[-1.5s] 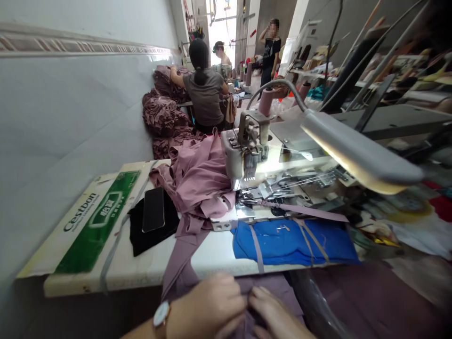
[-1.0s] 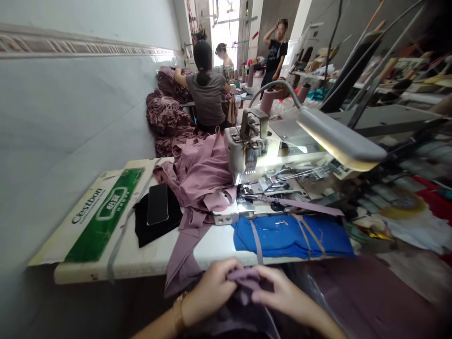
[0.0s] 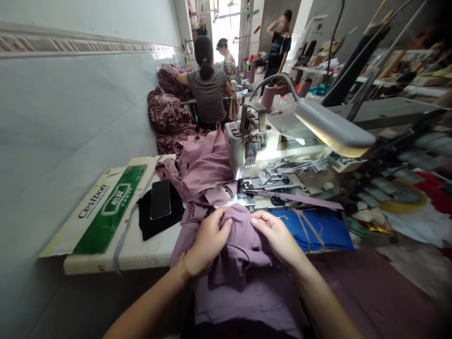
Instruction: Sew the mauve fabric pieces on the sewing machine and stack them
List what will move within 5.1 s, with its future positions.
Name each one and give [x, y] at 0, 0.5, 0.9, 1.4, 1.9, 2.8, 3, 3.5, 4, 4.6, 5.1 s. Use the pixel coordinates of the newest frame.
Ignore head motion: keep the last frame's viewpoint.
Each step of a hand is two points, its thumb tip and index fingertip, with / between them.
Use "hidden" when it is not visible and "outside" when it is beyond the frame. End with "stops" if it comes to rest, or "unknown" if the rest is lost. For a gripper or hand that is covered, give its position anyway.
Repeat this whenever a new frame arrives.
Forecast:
mauve fabric piece: [240, 247] [227, 255] [235, 251] [230, 252] [229, 243] [236, 243] [240, 242] [232, 251] [236, 245] [234, 227] [228, 212]
left hand: [234, 227]/[240, 215] [256, 276]/[259, 281] [234, 195]/[238, 197] [234, 210]/[247, 201] [232, 206]/[244, 201] [232, 185]/[236, 186] [234, 240]/[234, 272] [218, 233]/[221, 230] [227, 235]/[228, 247] [223, 195]/[220, 199] [223, 168]/[224, 164]
right hand: [251, 220]/[251, 224] [247, 242]/[247, 246] [249, 224]/[243, 224] [249, 225]/[250, 218] [249, 227]/[248, 230] [253, 245]/[250, 239] [261, 245]/[251, 241] [254, 283]/[249, 281] [272, 306]/[264, 288] [261, 267]/[256, 262] [252, 233]/[247, 224]

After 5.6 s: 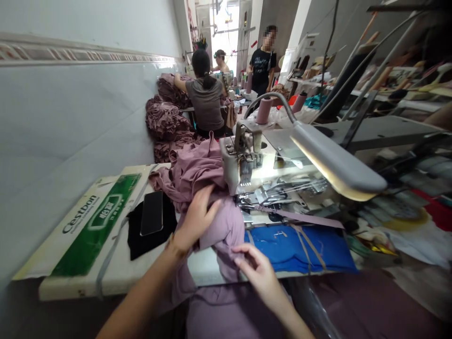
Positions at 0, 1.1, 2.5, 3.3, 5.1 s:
mauve fabric piece: [221, 218] [215, 215] [209, 258] [221, 252] [224, 254]
left hand: [218, 203]/[216, 191] [199, 180]/[197, 185] [222, 234]/[239, 227] [226, 214]/[239, 211] [220, 242]/[222, 233]
right hand: [235, 256]/[232, 252] [251, 246]/[246, 236] [228, 257]/[222, 251] [247, 253]/[246, 238] unknown

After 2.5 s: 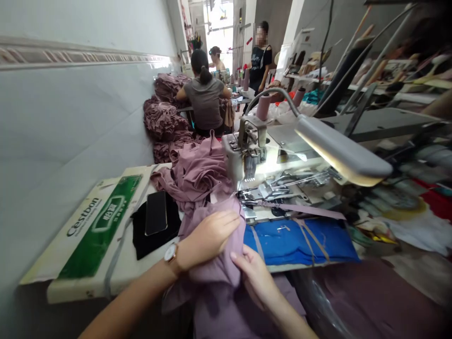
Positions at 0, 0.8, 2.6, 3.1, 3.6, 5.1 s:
mauve fabric piece: [215, 254] [228, 247] [230, 251] [232, 252] [235, 248] [225, 210]
left hand: [227, 230]/[244, 223] [230, 211]/[243, 208] [226, 238]/[227, 230] [220, 271]/[222, 248] [232, 243]/[224, 251] [224, 201]/[215, 195]
right hand: [235, 253]/[228, 247] [253, 248]/[251, 234] unknown

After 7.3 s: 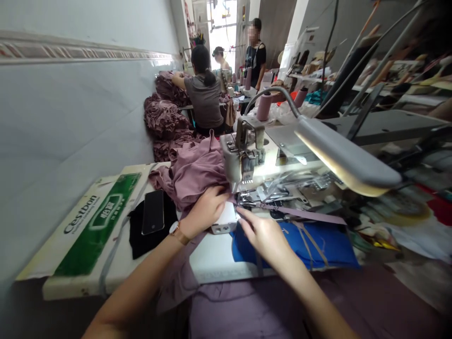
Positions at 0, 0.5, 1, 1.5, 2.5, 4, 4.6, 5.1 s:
mauve fabric piece: [233, 309] [233, 309] [236, 332] [224, 332] [227, 308] [233, 261] [239, 254] [231, 278]
left hand: [225, 205]/[235, 198] [201, 219]/[201, 205] [236, 311]/[239, 293] [238, 242]/[241, 239] [230, 228]/[234, 214] [230, 216]/[241, 210] [232, 239]/[232, 250] [228, 286]/[240, 280]
right hand: [243, 221]/[238, 210] [253, 310]/[243, 284] [252, 305]/[249, 310] [247, 251]/[248, 230] [250, 230]/[244, 230] [263, 262]/[264, 269] [259, 262]/[265, 272] [269, 323]/[265, 321]

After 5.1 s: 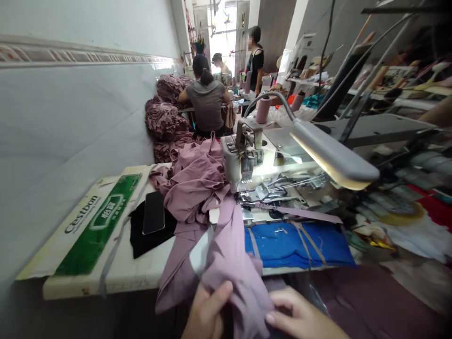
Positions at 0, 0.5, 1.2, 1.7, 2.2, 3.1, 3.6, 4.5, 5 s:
mauve fabric piece: [233, 268] [234, 262] [232, 244] [225, 227] [219, 212] [217, 202] [207, 177] [224, 260] [226, 262]
left hand: [230, 282]/[241, 277] [227, 247]/[218, 269] [221, 198]/[208, 209] [220, 166]/[214, 172] [220, 164]/[218, 161] [199, 173]/[199, 180] [192, 145]/[193, 151] [238, 233]/[252, 225] [233, 220]/[243, 213]
right hand: [269, 320]/[266, 318] [269, 321]/[263, 303] [271, 290]/[262, 262] [255, 257]/[249, 257] [244, 234]/[239, 235] [250, 236]/[244, 226] [245, 222]/[240, 208] [248, 240]/[250, 228] [246, 237]/[241, 208]

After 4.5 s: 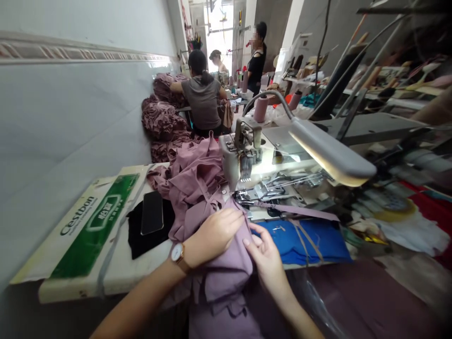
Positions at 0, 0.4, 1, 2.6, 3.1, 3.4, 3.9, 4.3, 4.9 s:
mauve fabric piece: [222, 259] [224, 261] [222, 251] [227, 251] [225, 236] [221, 224] [218, 214] [215, 218] [211, 221]
left hand: [235, 231]/[249, 223] [231, 219]/[240, 212] [223, 208]/[234, 200] unknown
right hand: [245, 238]/[248, 227] [244, 235]/[238, 206] [247, 240]/[247, 228] [261, 301]/[245, 284] [254, 262]/[259, 270] [248, 242]/[252, 249] [241, 229]/[243, 236] [245, 236]/[238, 236] [214, 320]/[205, 314]

